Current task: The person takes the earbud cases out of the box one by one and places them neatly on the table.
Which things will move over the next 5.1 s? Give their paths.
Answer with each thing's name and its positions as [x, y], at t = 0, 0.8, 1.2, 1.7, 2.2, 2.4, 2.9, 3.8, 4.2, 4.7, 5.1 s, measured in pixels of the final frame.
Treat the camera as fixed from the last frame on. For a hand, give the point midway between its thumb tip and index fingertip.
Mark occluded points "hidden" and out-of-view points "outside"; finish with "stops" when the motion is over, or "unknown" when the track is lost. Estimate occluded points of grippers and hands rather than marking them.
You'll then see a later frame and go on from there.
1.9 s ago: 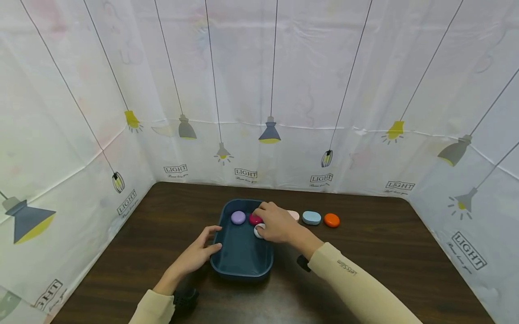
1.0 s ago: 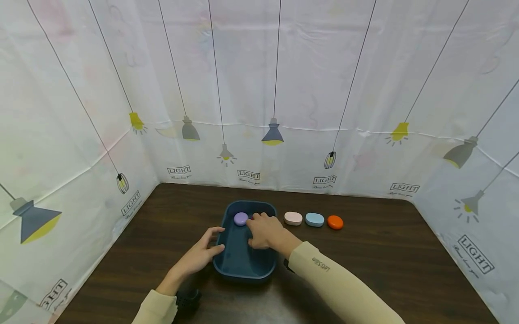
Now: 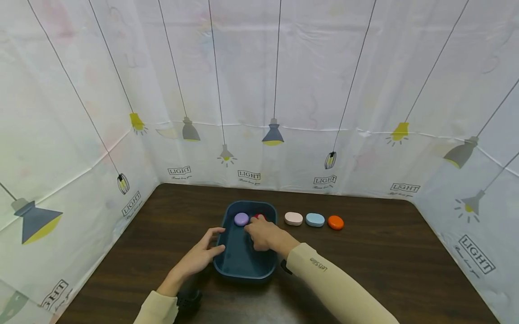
white round earbud case: hidden [244, 236] [254, 230] [277, 221] [288, 226] [290, 231] [290, 238] stops
right hand: [257, 238] [247, 237] [256, 229] [278, 220] [291, 226] [292, 230] [291, 237] [284, 219] [274, 214] [261, 212] [257, 217]

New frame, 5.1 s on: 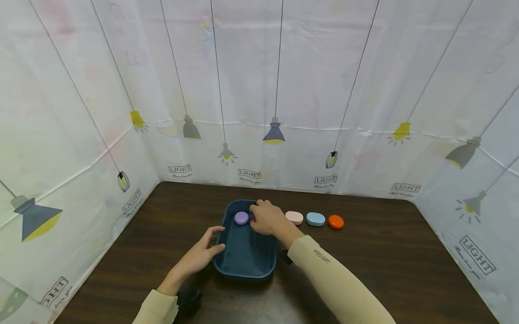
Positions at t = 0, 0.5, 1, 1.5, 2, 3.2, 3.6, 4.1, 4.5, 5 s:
magenta round earbud case: [254, 219] [252, 224] [250, 229] [248, 235] [249, 239] [272, 237] [282, 230] [298, 223] [308, 225] [314, 235]
right hand: [258, 216] [257, 219] [256, 224] [254, 236] [254, 241] [276, 239] [287, 230] [300, 222] [312, 226] [317, 237]

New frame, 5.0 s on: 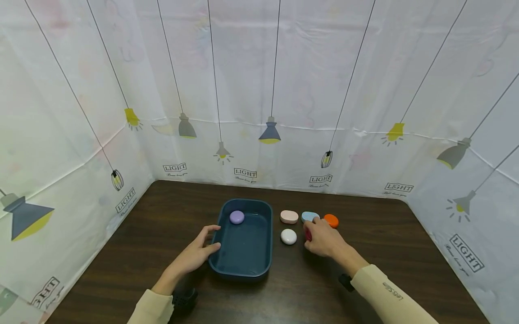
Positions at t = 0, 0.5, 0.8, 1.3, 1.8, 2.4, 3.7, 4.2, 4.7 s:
lavender round earbud case: [237, 217] [237, 217] [237, 217] [237, 217] [237, 217] [237, 217] [234, 218] [237, 226] [242, 233]
right hand: [312, 236] [312, 236] [310, 232] [299, 226] [281, 216] [261, 213] [241, 224] [242, 229] [247, 235]

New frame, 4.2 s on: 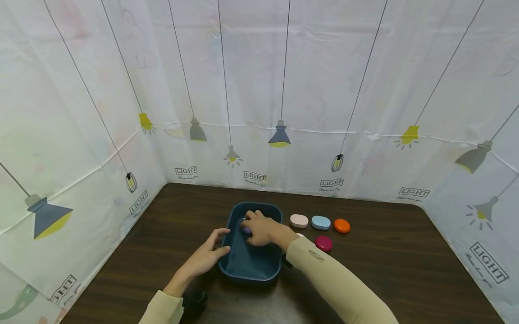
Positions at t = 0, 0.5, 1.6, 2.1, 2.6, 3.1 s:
lavender round earbud case: [247, 229] [251, 236] [259, 239] [273, 231] [290, 230] [315, 225]
right hand: [251, 232] [256, 238] [263, 241] [275, 234] [293, 230] [316, 224]

